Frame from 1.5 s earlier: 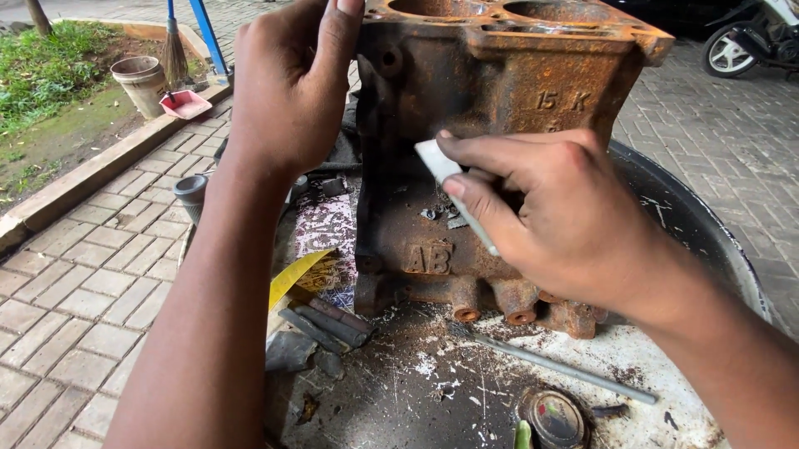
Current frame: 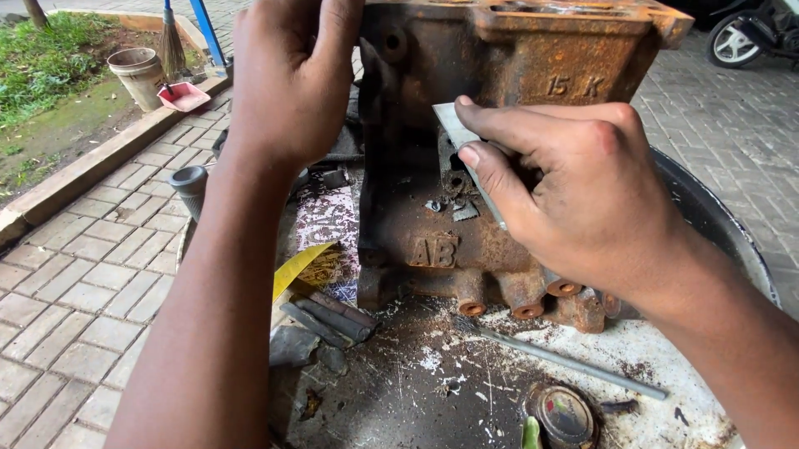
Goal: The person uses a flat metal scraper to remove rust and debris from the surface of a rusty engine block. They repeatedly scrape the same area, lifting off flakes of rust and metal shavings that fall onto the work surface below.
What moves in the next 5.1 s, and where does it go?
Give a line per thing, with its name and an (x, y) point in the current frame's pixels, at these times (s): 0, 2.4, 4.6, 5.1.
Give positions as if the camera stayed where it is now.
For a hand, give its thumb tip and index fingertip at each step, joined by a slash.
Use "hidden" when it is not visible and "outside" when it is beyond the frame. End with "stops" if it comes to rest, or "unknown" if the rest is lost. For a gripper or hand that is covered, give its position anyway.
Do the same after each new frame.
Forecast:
flat metal scraper blade: (472, 162) (533, 152) (505, 136) (523, 87)
left hand: outside/(322, 43) outside/(295, 49) unknown
right hand: (468, 151)/(458, 109) (529, 145)/(532, 163) (485, 129)/(515, 146) (499, 88)/(523, 105)

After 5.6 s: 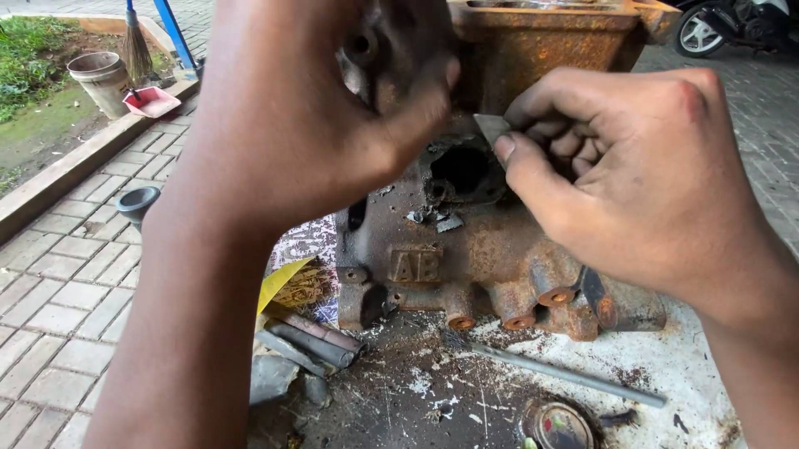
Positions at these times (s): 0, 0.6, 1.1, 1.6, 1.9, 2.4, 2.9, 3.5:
flat metal scraper blade: (502, 140) (540, 167) (544, 129) (508, 127) (478, 123) (497, 144) (493, 139) (497, 125)
left hand: (439, 98)/(443, 100) (455, 123)/(476, 108) (470, 137)/(486, 128) (475, 119)/(498, 111) (431, 88)/(483, 63) (477, 125)/(451, 122) (468, 127)/(429, 127) (477, 118)/(415, 130)
right hand: (499, 138)/(512, 148) (529, 122)/(539, 138) (548, 105)/(537, 86) (516, 140)/(526, 113) (523, 179)/(524, 161) (526, 146)/(514, 113) (525, 140)/(516, 123) (521, 121)/(514, 106)

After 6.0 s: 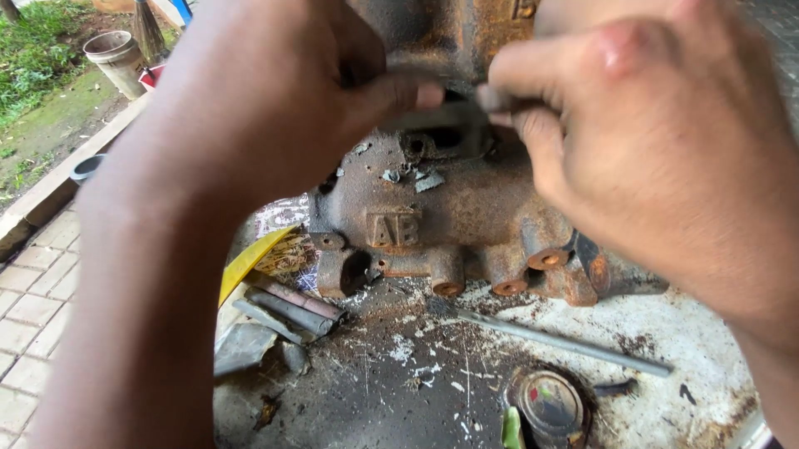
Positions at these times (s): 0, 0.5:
flat metal scraper blade: (447, 115) (458, 80)
left hand: (438, 103)/(331, 127) (421, 93)/(366, 113)

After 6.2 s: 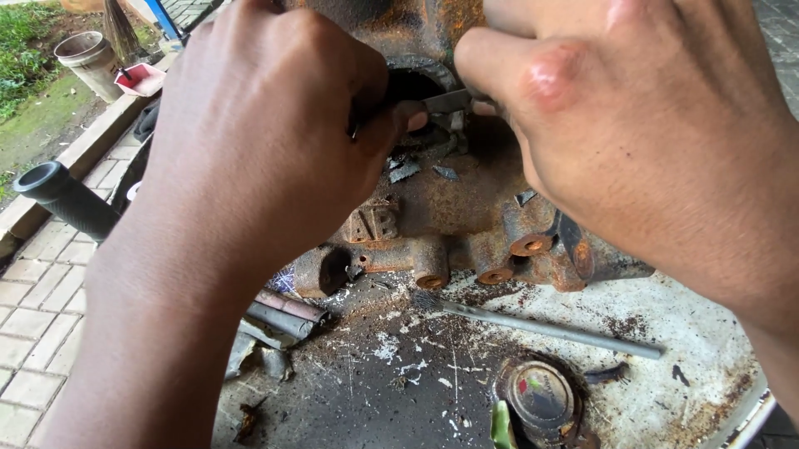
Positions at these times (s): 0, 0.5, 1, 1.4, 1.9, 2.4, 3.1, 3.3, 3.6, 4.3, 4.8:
flat metal scraper blade: (447, 102) (446, 122) (445, 137) (443, 133) (427, 117) (422, 101) (391, 21) (412, 15) (417, 25) (448, 39) (445, 48)
left hand: (410, 116)/(348, 129) (413, 138)/(362, 140) (413, 159)/(372, 176) (426, 167)/(376, 157) (437, 122)/(391, 128) (412, 91)/(346, 124) (294, 13)/(328, 21) outside outside (409, 12)/outside (417, 11)/outside
right hand: (641, 92)/(656, 102) (507, 102)/(528, 131) (490, 160)/(515, 123) (490, 160)/(494, 125) (468, 150)/(497, 139) (444, 120)/(454, 104) (469, 84)/(460, 25) (462, 68)/(462, 56) (466, 87)/(450, 70) (483, 99)/(526, 119) (473, 84)/(503, 115)

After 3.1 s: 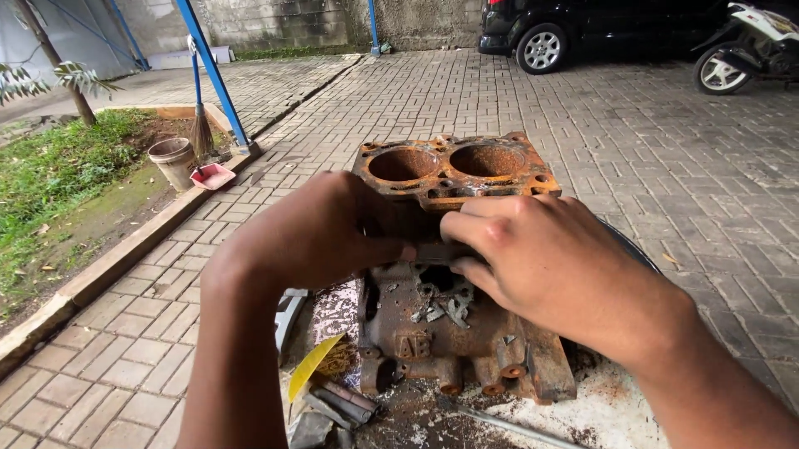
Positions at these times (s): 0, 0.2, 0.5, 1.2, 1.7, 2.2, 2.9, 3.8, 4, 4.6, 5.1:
flat metal scraper blade: (432, 253) (441, 257) (443, 253) (458, 255) (456, 261) (451, 257) (447, 256) (447, 254) (446, 255) (433, 257) (433, 260)
left hand: (392, 254)/(403, 250) (422, 255)/(429, 246) (421, 248)/(435, 236) (440, 251)/(450, 236) (444, 254)/(455, 238) (427, 245)/(433, 245) (420, 244)/(398, 259) (420, 247)/(419, 256) (417, 247)/(408, 261) (419, 249)/(424, 253) (419, 251)/(412, 262)
right hand: (467, 280)/(463, 255) (464, 275)/(464, 269) (467, 277)/(459, 264) (476, 279)/(500, 290) (471, 273)/(487, 289) (469, 273)/(495, 291) (492, 280)/(479, 282) (485, 280)/(480, 278) (489, 281)/(477, 280) (477, 271)/(464, 285) (480, 278)/(468, 284)

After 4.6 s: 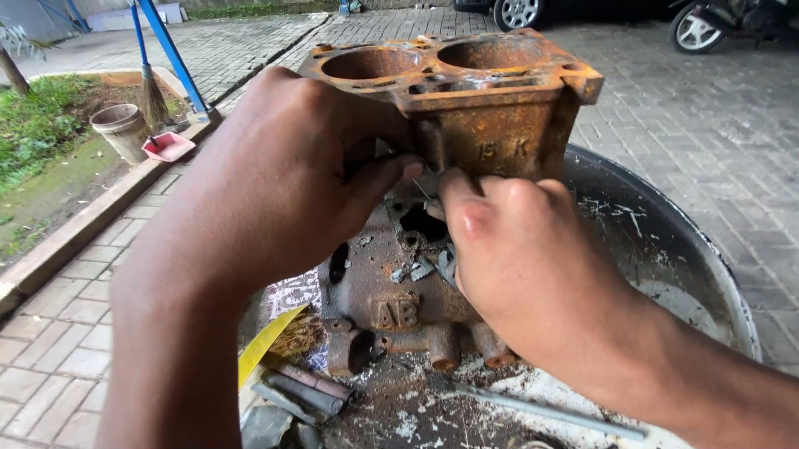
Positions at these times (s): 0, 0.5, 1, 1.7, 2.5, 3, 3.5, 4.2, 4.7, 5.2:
flat metal scraper blade: (422, 187) (421, 193) (403, 190) (424, 202) (432, 199) (422, 198) (390, 207) (516, 85) (501, 184) (468, 188)
left hand: (401, 168)/(408, 176) (401, 173)/(391, 190) (369, 185)/(353, 196) (383, 177)/(360, 187) (391, 176)/(379, 184) (387, 191)/(367, 200) (331, 178)/(339, 184) (392, 183)/(394, 190) (409, 184)/(434, 175) (422, 206)/(396, 210)
right hand: (482, 209)/(464, 229) (485, 220)/(468, 229) (462, 201)/(455, 218) (445, 235)/(486, 262) (462, 233)/(500, 253) (464, 237)/(486, 255) (455, 250)/(457, 245) (549, 96)/(556, 87) (526, 201)/(532, 206) (480, 187)/(493, 172)

